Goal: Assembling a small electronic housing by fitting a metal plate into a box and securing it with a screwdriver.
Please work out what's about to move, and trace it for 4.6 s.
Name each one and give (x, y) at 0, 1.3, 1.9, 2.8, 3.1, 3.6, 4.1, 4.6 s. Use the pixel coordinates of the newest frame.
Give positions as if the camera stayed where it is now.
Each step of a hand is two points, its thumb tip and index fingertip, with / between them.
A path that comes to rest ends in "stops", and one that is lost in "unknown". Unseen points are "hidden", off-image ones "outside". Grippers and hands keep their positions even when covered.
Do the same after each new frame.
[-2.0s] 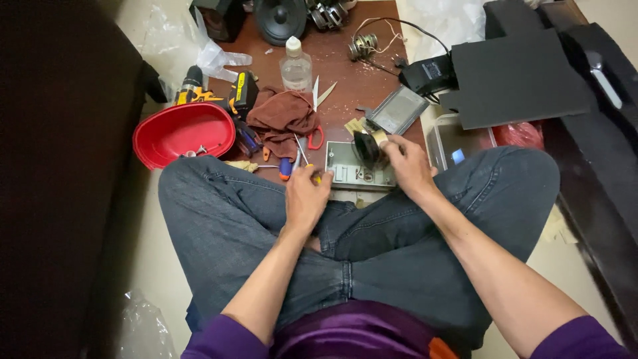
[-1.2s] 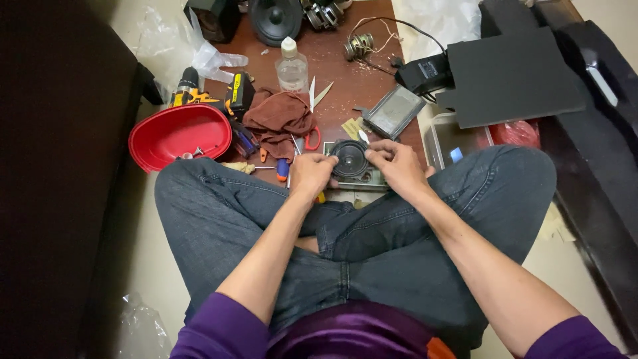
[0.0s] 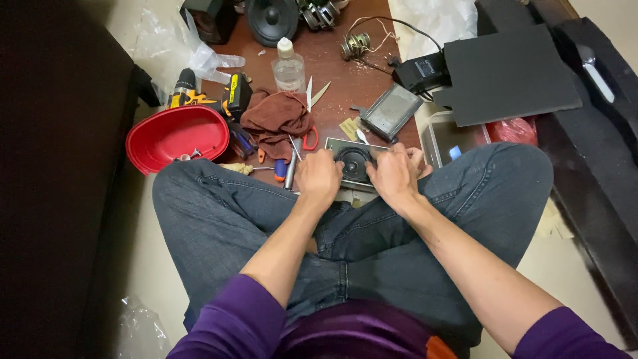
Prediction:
left hand: (340, 165)/(331, 166) (337, 168)/(336, 162) (333, 172)/(338, 165) (330, 172)/(338, 163) (336, 172)/(343, 158) (342, 177)/(342, 161) (333, 172)/(332, 158) (322, 168)/(322, 156)
right hand: (368, 166)/(381, 173) (372, 167)/(376, 159) (376, 165)/(382, 166) (375, 167)/(379, 168) (375, 168)/(379, 171) (374, 169)/(380, 174) (380, 138)/(400, 137) (386, 124)/(401, 127)

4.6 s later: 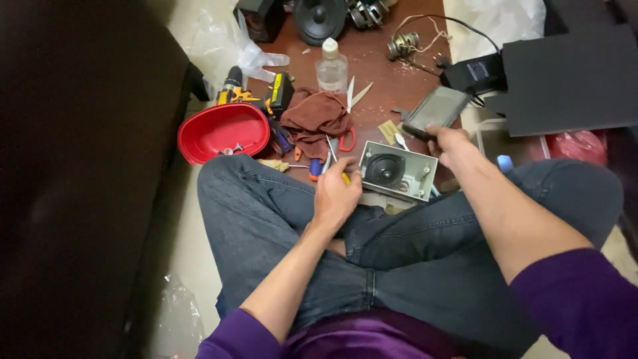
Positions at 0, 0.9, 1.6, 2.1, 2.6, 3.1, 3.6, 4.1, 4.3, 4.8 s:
small black round speaker driver: (385, 171) (385, 171) (385, 171) (385, 171) (385, 171) (389, 173) (398, 174) stops
grey cover plate with mesh grille: (437, 113) (364, 148) (368, 158) (368, 158) (332, 141) (329, 154) (342, 153) (339, 161) (319, 156) (322, 163)
left hand: (358, 174)/(359, 161) (372, 157)/(359, 157) (380, 172)/(366, 166) (382, 173)/(366, 169) (344, 149)/(325, 154) (339, 162)/(323, 163) (352, 169)/(332, 163) (351, 174)/(332, 167) (333, 167)/(318, 168) (332, 171)/(321, 175)
right hand: (425, 129)/(442, 133) (420, 163)/(418, 160) (412, 168)/(408, 162) (409, 171)/(409, 162) (462, 149)/(462, 143) (399, 175)/(402, 177) (399, 184)/(409, 181) (394, 179)/(410, 178) (393, 178)/(411, 178) (385, 181)/(412, 175)

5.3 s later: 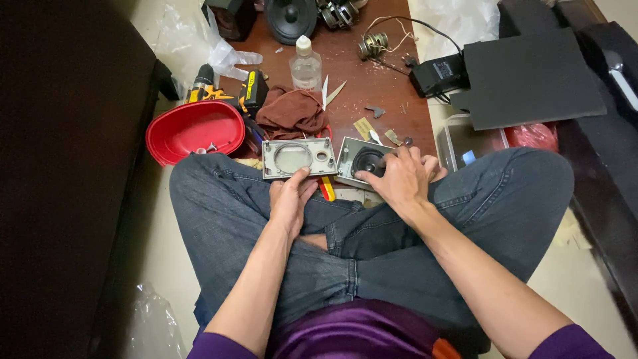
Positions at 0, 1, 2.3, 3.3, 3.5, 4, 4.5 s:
small black round speaker driver: (369, 165) (372, 164) (389, 145) (386, 149) (396, 154) (382, 159) (377, 160)
grey cover plate with mesh grille: (299, 158) (301, 158) (303, 160) (316, 150) (329, 147) (333, 149) (373, 147)
left hand: (309, 166)/(299, 171) (311, 167)/(301, 170) (311, 168)/(301, 173) (303, 147)/(310, 138) (310, 140)/(322, 128) (349, 151)/(332, 154) (388, 175)/(357, 151)
right hand: (361, 174)/(385, 168) (365, 172)/(375, 165) (410, 148)/(411, 142) (395, 132)/(398, 144) (404, 135)/(428, 155) (405, 142)/(388, 150) (387, 155)/(381, 157)

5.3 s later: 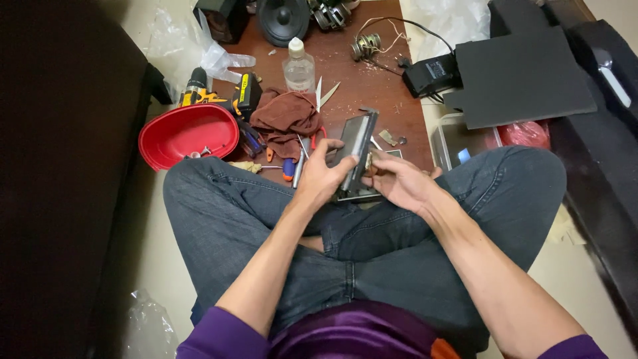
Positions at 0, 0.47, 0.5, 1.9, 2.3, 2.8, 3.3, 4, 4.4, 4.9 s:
small black round speaker driver: (366, 163) (353, 149) (353, 148) (344, 152) (360, 153) hidden hidden hidden hidden hidden
grey cover plate with mesh grille: (354, 150) (336, 138) (336, 138) (331, 154) (349, 154) (373, 150) (379, 159) (380, 166) stops
left hand: (357, 160)/(343, 146) (335, 134)/(331, 134) (333, 133)/(330, 134) (334, 156)/(330, 144) (356, 171)/(342, 142) (377, 185)/(363, 132) (369, 195)/(371, 130) (374, 203)/(373, 131) (345, 162)/(340, 166) (347, 169)/(343, 173)
right hand: (373, 162)/(365, 150) (364, 148)/(362, 146) (361, 147)/(360, 145) (350, 153)/(361, 148) (366, 154)/(362, 147) (384, 160)/(368, 155) (393, 154)/(373, 150) (386, 160)/(375, 160) (386, 143)/(393, 146) (387, 149)/(394, 150)

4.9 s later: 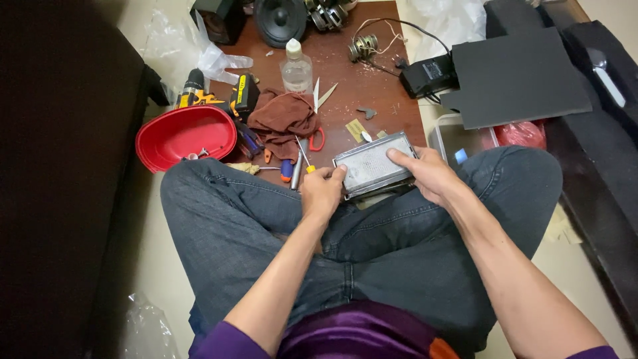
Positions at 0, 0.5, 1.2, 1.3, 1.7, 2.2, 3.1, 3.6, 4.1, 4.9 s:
small black round speaker driver: hidden hidden (374, 165) (374, 165) (375, 167) (373, 162) (372, 165) (376, 161) (365, 165) (363, 172)
grey open housing box: (379, 187) (379, 187) (379, 187) (379, 187) (379, 187) (379, 187) (360, 173) (360, 171) (366, 170) (370, 171)
grey cover plate with mesh grille: (375, 165) (365, 148) (313, 151) (314, 152) (317, 154) (317, 154) (316, 154) (317, 153) (318, 153) (309, 144)
left hand: (345, 169)/(341, 173) (326, 148)/(334, 161) (287, 159)/(305, 175) (288, 159)/(306, 175) (290, 159)/(308, 176) (290, 159)/(304, 175) (288, 159)/(303, 176) (289, 159)/(306, 176) (289, 158)/(305, 174) (286, 154)/(290, 164)
right hand: (384, 150)/(392, 151) (407, 113)/(387, 123) (366, 183)/(386, 149) (364, 184)/(386, 151) (366, 187)/(384, 162) (368, 181)/(380, 157) (361, 176)/(380, 160) (360, 177)/(375, 163) (357, 182)/(372, 161) (395, 160)/(401, 152)

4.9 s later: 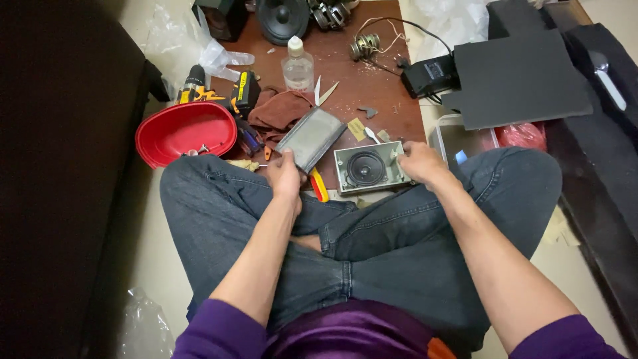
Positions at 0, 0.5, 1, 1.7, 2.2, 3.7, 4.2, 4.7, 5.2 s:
small black round speaker driver: (365, 169) (359, 161) (341, 163) (336, 169) (336, 171) (355, 171) (359, 169) stops
grey open housing box: (372, 168) (367, 162) (357, 160) (355, 167) (356, 167) (363, 169) (369, 166) stops
left hand: (288, 150)/(292, 160) (364, 171)/(350, 151) (358, 181)/(328, 163) (345, 190)/(322, 165) (349, 193)/(322, 169) (320, 169)/(314, 167) (343, 189)/(337, 189) (343, 185)/(337, 186) (339, 185)/(336, 187)
right hand: (397, 157)/(403, 149) (398, 152)/(396, 150) (381, 150)/(380, 136) (371, 154)/(377, 139) (370, 152)/(377, 140) (350, 174)/(377, 165) (363, 169)/(376, 158) (374, 165)/(380, 161) (374, 162)/(379, 161)

